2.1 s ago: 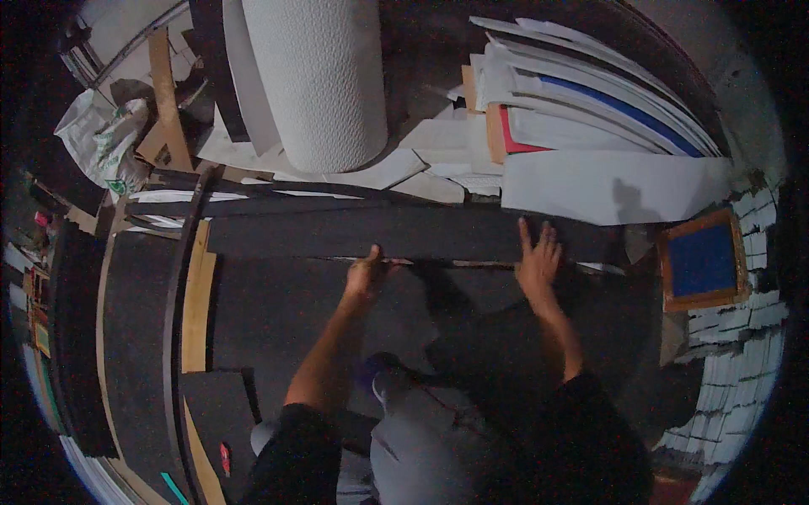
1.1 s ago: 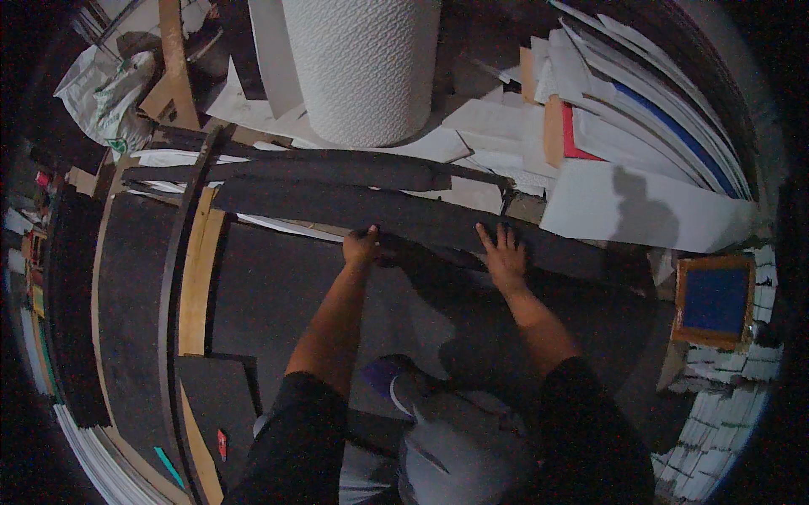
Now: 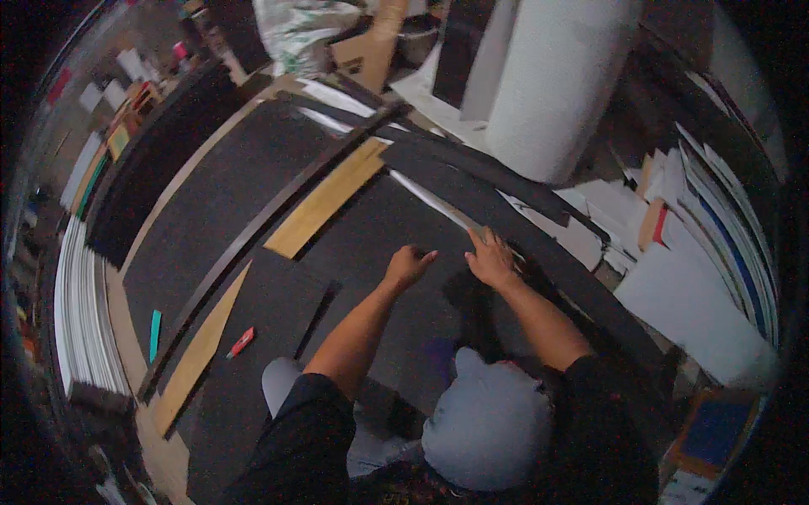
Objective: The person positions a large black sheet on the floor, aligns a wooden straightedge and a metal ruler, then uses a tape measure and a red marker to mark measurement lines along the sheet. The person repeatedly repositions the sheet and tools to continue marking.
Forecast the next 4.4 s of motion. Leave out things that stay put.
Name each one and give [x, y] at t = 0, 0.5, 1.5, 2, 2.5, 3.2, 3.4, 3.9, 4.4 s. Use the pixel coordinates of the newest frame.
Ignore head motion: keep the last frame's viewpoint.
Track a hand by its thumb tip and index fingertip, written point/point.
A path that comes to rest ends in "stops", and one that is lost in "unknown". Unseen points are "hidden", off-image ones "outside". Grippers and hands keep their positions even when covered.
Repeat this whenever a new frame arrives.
tapered black foam panel: [240, 372] [240, 372] [270, 401] [276, 404] [275, 404] [260, 373] [265, 370] [267, 348] [287, 349]
red utility knife: [241, 342] [241, 342] [244, 350] [221, 314] [216, 301] stops
left hand: [437, 255]/[423, 260] [299, 312]/[293, 309] [301, 393]/[263, 371] [299, 395]/[269, 377] [297, 396]/[269, 377] [247, 439]/[236, 425] [243, 457]/[232, 444] [212, 406]/[206, 406] [222, 396]/[214, 384]
right hand: [468, 255]/[472, 227] [310, 301]/[292, 271] [265, 343]/[255, 334] [240, 306]/[233, 298] [255, 348]/[240, 335] [297, 312]/[278, 310] [317, 288]/[299, 286] [291, 297]/[281, 292] [297, 312]/[286, 298]

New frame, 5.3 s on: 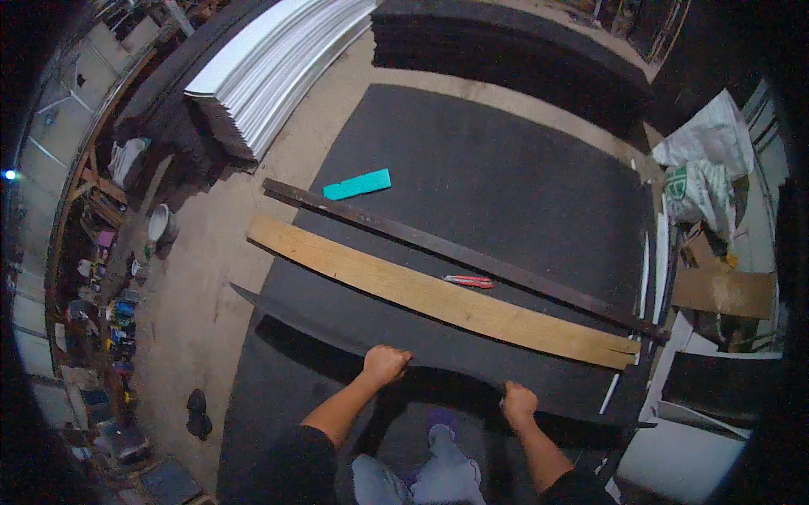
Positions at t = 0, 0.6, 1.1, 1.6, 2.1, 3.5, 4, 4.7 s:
tapered black foam panel: [436, 366] [460, 484] outside [573, 462] [554, 200] outside outside [501, 40]
left hand: [399, 370]/[406, 357] [344, 500]/[361, 489] outside outside [323, 191]/[414, 135] outside outside [431, 37]/[449, 36]
right hand: [506, 398]/[510, 389] outside/[538, 497] unknown

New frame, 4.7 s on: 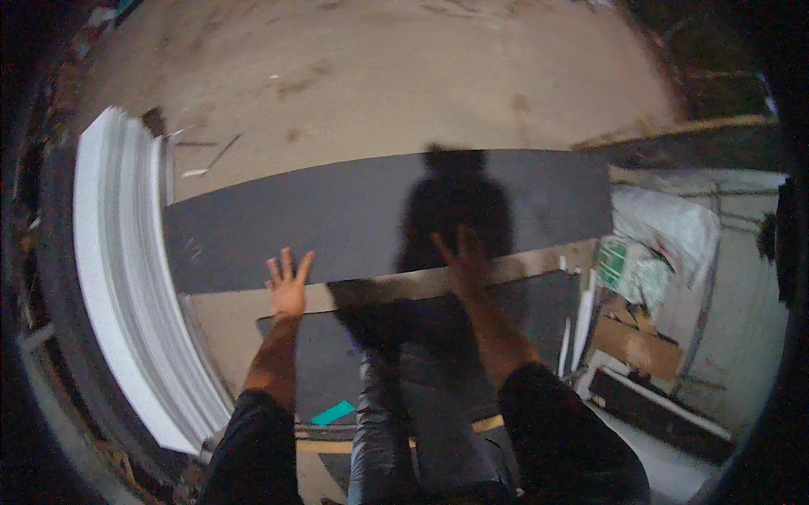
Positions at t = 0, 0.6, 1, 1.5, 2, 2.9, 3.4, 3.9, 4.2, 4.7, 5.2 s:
tapered black foam panel: [392, 217] [401, 219] [405, 215] outside stops
left hand: [289, 285]/[307, 253] [287, 295]/[303, 261] [292, 291]/[311, 255] [366, 319]/[361, 291] [431, 443]/[438, 422] outside outside outside outside outside outside
right hand: [454, 257]/[435, 234] [451, 264]/[430, 242] [451, 261]/[437, 234] [425, 317]/[429, 276] [444, 445]/[481, 428] outside outside outside outside outside outside

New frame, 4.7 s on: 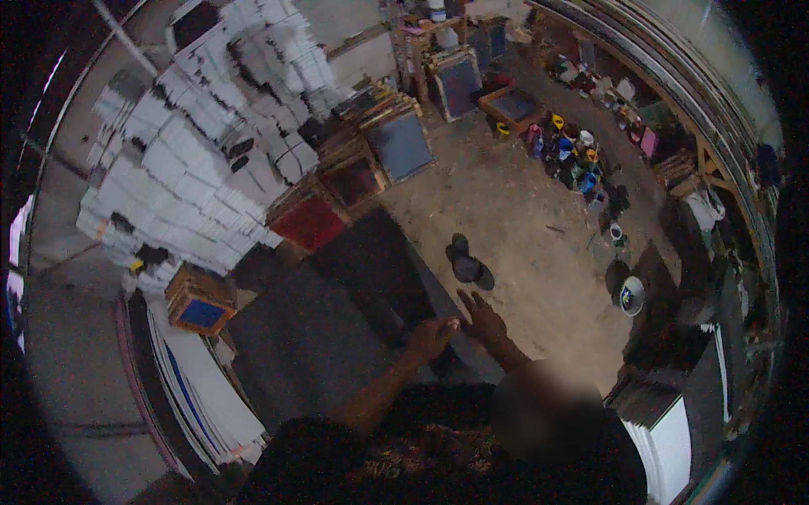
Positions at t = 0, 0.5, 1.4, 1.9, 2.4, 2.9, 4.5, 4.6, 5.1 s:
large black foam sheet: [341, 341] [341, 341] [341, 341] [341, 341] [341, 341] [341, 341] [341, 341] [341, 341] [400, 352]
left hand: [455, 326]/[456, 320] [436, 240]/[443, 235] [449, 239]/[461, 233] [479, 262]/[489, 258] [537, 274]/[544, 271] [568, 300]/[576, 304] [476, 277]/[480, 275] [469, 283]/[473, 280] [467, 308]/[472, 305]
right hand: [459, 322]/[462, 290] [444, 236]/[464, 213] [459, 236]/[489, 231] [488, 262]/[518, 261] [543, 277]/[569, 277] [573, 303]/[594, 318] [416, 247]/[399, 252] [398, 239]/[382, 238] [371, 224]/[358, 215]

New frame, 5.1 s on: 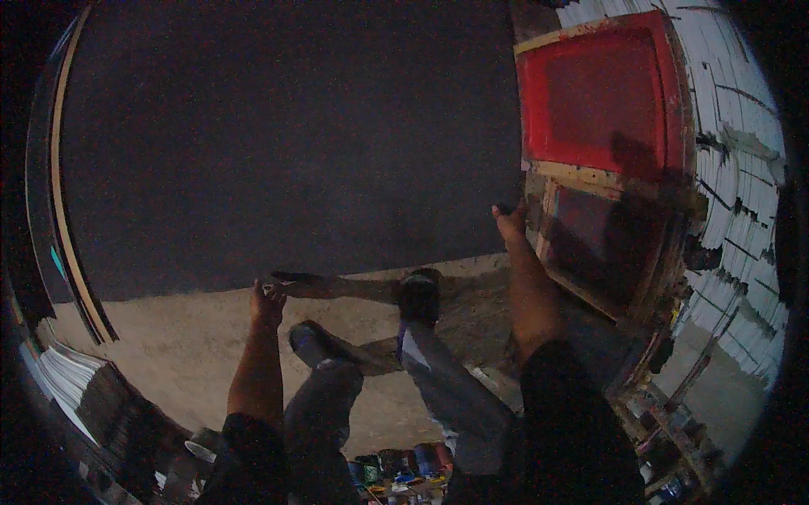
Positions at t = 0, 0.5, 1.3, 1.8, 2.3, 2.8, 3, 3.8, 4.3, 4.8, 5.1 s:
large black foam sheet: [234, 133] [226, 119] [62, 156] [80, 123] [124, 52] [198, 17] [174, 41] hidden hidden hidden hidden
left hand: [257, 281]/[266, 282] [244, 282]/[272, 271] [213, 319]/[242, 320] [263, 346]/[288, 340] [346, 341]/[371, 325] [345, 330]/[372, 301] [349, 345]/[352, 337] [680, 438]/[739, 381] outside/[652, 469] unknown
right hand: [493, 207]/[522, 195] [537, 210]/[549, 184] unknown

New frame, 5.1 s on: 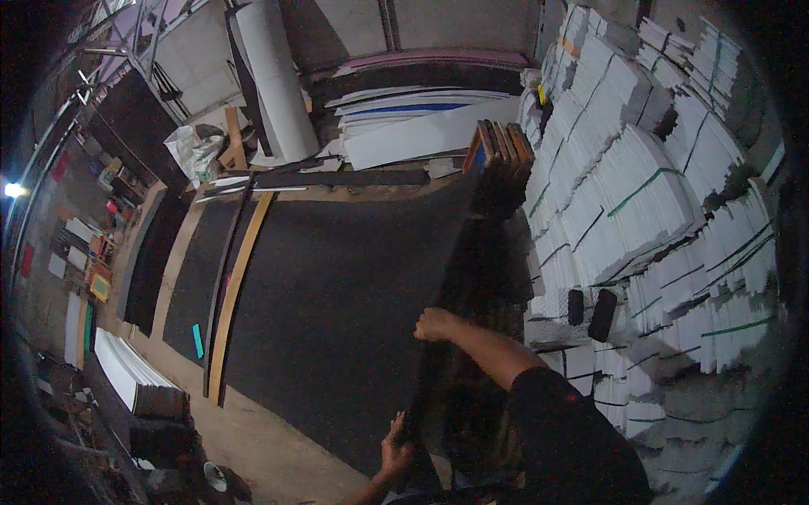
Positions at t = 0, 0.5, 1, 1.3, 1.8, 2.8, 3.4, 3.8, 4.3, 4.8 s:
large black foam sheet: [316, 309] [321, 303] [309, 304] [328, 305] [367, 298] [374, 314] [353, 297] stops
left hand: [412, 443]/[405, 414] [406, 444]/[404, 422] [415, 447]/[405, 423] [444, 447]/[442, 417] [490, 440]/[500, 416] [488, 441]/[487, 421] [345, 458]/[341, 445] [260, 481]/[259, 473] [211, 460]/[213, 456] [167, 422]/[169, 418]
right hand: [425, 334]/[425, 334] [441, 320]/[436, 320] [424, 316]/[425, 313] [463, 304]/[461, 303] [522, 292]/[517, 288] [528, 311]/[527, 307] [361, 417]/[357, 404] [246, 451]/[241, 440] [212, 427]/[210, 420] [164, 392]/[165, 385]

